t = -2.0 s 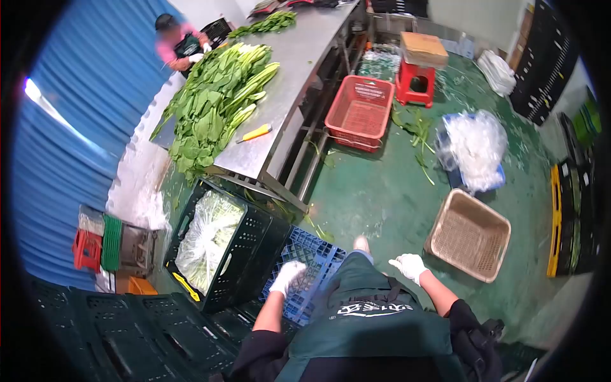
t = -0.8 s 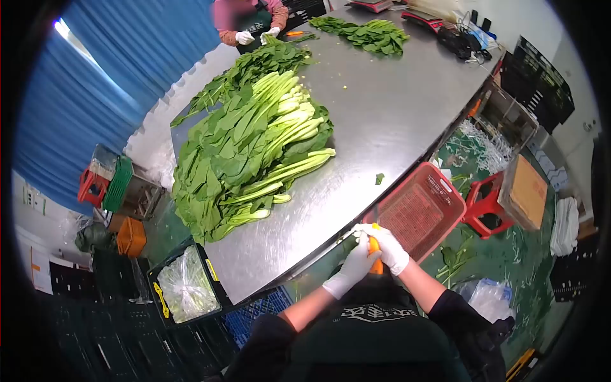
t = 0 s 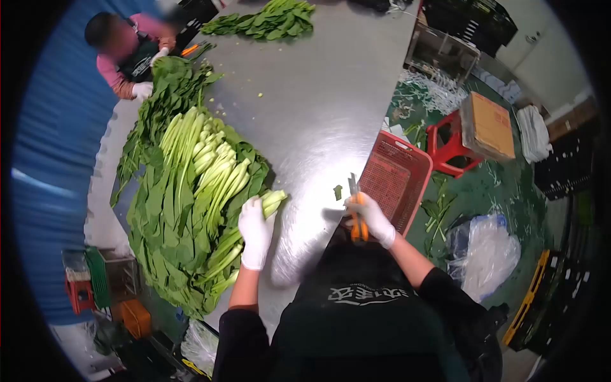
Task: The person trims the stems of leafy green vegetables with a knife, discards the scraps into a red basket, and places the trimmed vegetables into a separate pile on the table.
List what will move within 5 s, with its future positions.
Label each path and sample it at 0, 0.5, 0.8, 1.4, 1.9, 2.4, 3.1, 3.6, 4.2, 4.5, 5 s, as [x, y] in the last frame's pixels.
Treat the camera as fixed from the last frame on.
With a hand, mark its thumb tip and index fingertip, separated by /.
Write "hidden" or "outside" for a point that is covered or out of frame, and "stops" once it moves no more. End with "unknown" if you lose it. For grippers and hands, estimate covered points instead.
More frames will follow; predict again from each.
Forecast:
knife with orange-yellow handle: [357, 206] [413, 186] [446, 193] [500, 217] [507, 249] [502, 222] [490, 178] [442, 192] [380, 184] [374, 199] [441, 197]
leafy green vegetable stalk: [246, 225] [316, 202] [365, 201] [392, 212] [450, 224] [417, 196] [363, 156] [340, 121] [355, 99] stops
leafy green vegetable stalk: hidden hidden hidden hidden hidden hidden hidden hidden hidden [204, 224] [359, 208]
single green leaf with stem: hidden hidden hidden hidden hidden hidden [416, 184] [390, 215] stops
left hand: [272, 212]/[260, 198] [336, 177]/[322, 164] [397, 189]/[386, 179] [427, 192]/[429, 175] [467, 222]/[475, 218] unknown
right hand: [350, 205]/[348, 199] [395, 187]/[393, 177] [413, 196]/[414, 183] [444, 194]/[439, 184] [469, 217]/[469, 202] unknown

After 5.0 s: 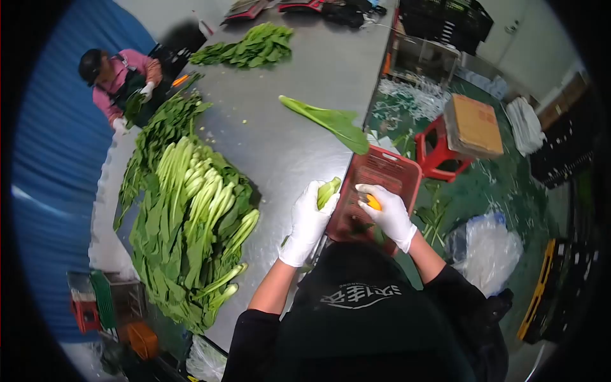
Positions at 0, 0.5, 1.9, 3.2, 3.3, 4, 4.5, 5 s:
knife with orange-yellow handle: [370, 201] [400, 201] [352, 196] [393, 208] [397, 209] [389, 210] [383, 188] [407, 205]
leafy green vegetable stalk: [317, 218] [327, 231] [287, 213] [289, 175] [297, 164] [319, 111] stops
slender leafy green stalk: hidden hidden [277, 208] [281, 187] [290, 182] [325, 86] stops
leafy green vegetable stalk: hidden hidden hidden [307, 208] [307, 208] [307, 206] [351, 199] [277, 213]
slender leafy green stalk: hidden hidden hidden hidden [278, 197] [278, 197] [278, 197] [281, 211]
left hand: [336, 196]/[325, 187] [339, 199]/[340, 188] [292, 183]/[283, 181] [228, 149]/[239, 143] [240, 137]/[251, 132] [303, 164]/[293, 164] [371, 191]/[361, 183] [276, 168]/[265, 171]
right hand: [361, 204]/[360, 189] [393, 204]/[395, 198] [348, 201]/[349, 193] [388, 212]/[391, 206] [391, 213]/[394, 207] [383, 213]/[387, 207] [383, 193]/[382, 180] [402, 210]/[405, 206]

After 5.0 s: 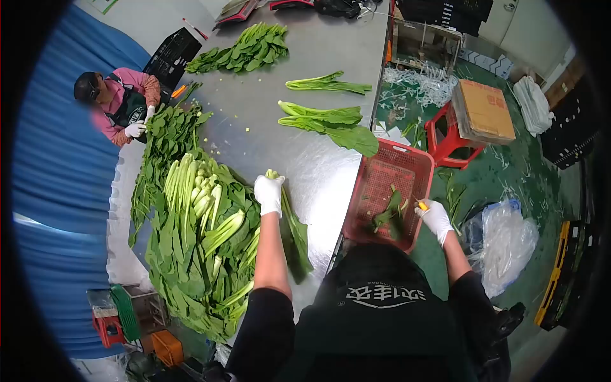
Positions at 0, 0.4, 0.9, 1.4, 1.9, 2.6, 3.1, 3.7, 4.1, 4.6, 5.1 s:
knife with orange-yellow handle: [421, 204] [400, 203] [407, 199] [398, 175] [441, 183] [391, 204] [394, 211] [390, 213] [418, 211] [402, 202] [461, 219]
leafy green vegetable stalk: [288, 222] [329, 218] [350, 222] [360, 210] [326, 114] [336, 116] [336, 116] [336, 116] [336, 116] hidden hidden
slender leafy green stalk: [292, 220] [337, 217] [359, 224] [371, 208] [322, 94] [320, 94] [320, 94] [320, 94] [320, 94] hidden hidden
leafy green vegetable stalk: hidden hidden hidden hidden hidden [203, 234] [170, 258] [329, 238] [344, 223] [368, 235] [323, 190]
single green leaf with stem: hidden hidden hidden [389, 215] [416, 205] hidden hidden hidden hidden hidden hidden
single green leaf with stem: hidden hidden hidden hidden hidden hidden hidden hidden hidden [377, 252] [419, 239]
left hand: [283, 177]/[272, 180] [349, 195]/[345, 188] [375, 211]/[374, 201] [383, 192]/[382, 181] [282, 87]/[282, 88] [219, 215]/[214, 208] [174, 246]/[159, 237] [368, 214]/[361, 205] [378, 209]/[373, 198] [387, 225]/[389, 202] [326, 144]/[317, 122]
right hand: [416, 210]/[419, 206] [397, 208]/[397, 196] [405, 203]/[408, 199] [388, 181]/[389, 181] [430, 185]/[431, 183] [385, 214]/[383, 212] [387, 218]/[386, 215] [387, 218]/[387, 201] [412, 214]/[413, 213] [385, 223]/[389, 207] [444, 222]/[445, 213]

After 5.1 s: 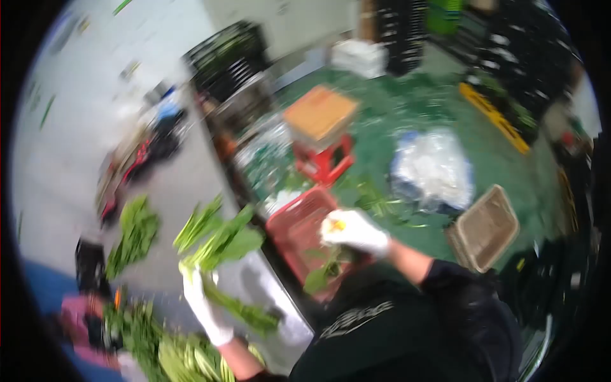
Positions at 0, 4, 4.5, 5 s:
single green leaf with stem: [323, 269] hidden [419, 298] hidden

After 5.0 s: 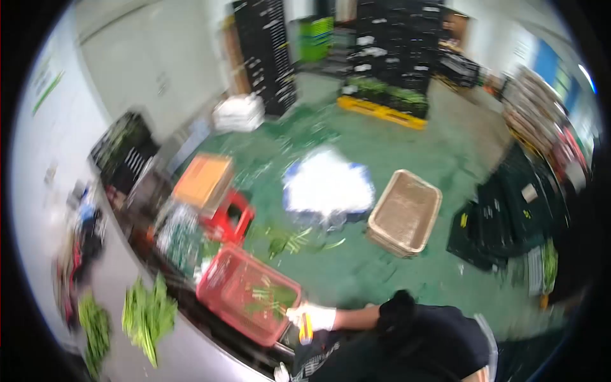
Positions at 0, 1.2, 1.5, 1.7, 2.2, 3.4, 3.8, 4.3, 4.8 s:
knife with orange-yellow handle: hidden [262, 313] [254, 322] [212, 336] [195, 324] [194, 297] [201, 316] [212, 327] [194, 328]
leafy green vegetable stalk: hidden outside outside outside [225, 354] outside outside outside [219, 374]
thick leafy green stalk: hidden outside outside outside outside outside outside outside [213, 380]

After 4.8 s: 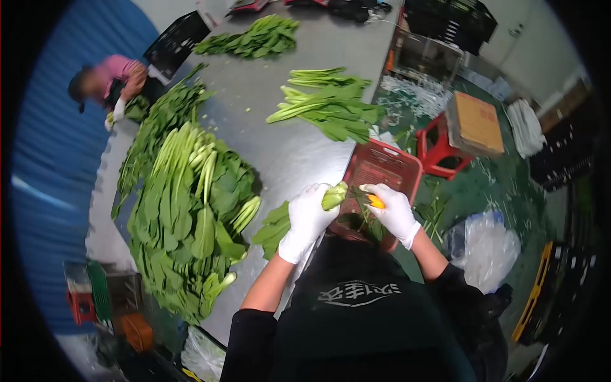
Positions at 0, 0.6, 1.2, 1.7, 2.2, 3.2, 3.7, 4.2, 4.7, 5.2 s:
knife with orange-yellow handle: [371, 199] [398, 179] [420, 200] [397, 201] [372, 199] [373, 210] [383, 206] [382, 195] [399, 188] [430, 178]
leafy green vegetable stalk: [301, 215] [319, 199] [329, 129] [316, 116] stops
thick leafy green stalk: [296, 218] [329, 195] [335, 125] [323, 109] stops
bunch of leafy green stalks: hidden hidden hidden hidden [169, 190] [263, 218] [279, 208] stops
leafy green vegetable stalk: hidden hidden hidden hidden hidden [292, 218] [303, 211] [354, 199] [358, 216] [270, 219]
single green leaf with stem: hidden [349, 192] [387, 185] stops
broad green leaf with stem: hidden hidden hidden hidden hidden hidden hidden hidden [356, 224] [371, 208]
left hand: [334, 201]/[330, 191] [339, 169]/[336, 152] [277, 98]/[284, 102] [255, 122]/[222, 109] [181, 177]/[165, 171] [298, 229]/[277, 207] [315, 195]/[313, 190] [365, 194]/[366, 190] [383, 202]/[390, 199] [280, 189]/[274, 185]
right hand: [367, 205]/[364, 189] [386, 187]/[386, 177] [410, 199]/[409, 199] [389, 203]/[389, 200] [365, 203]/[364, 198] [366, 215]/[367, 209] [376, 209]/[376, 203] [384, 200]/[382, 187] [384, 198]/[380, 194] [415, 179]/[421, 168]

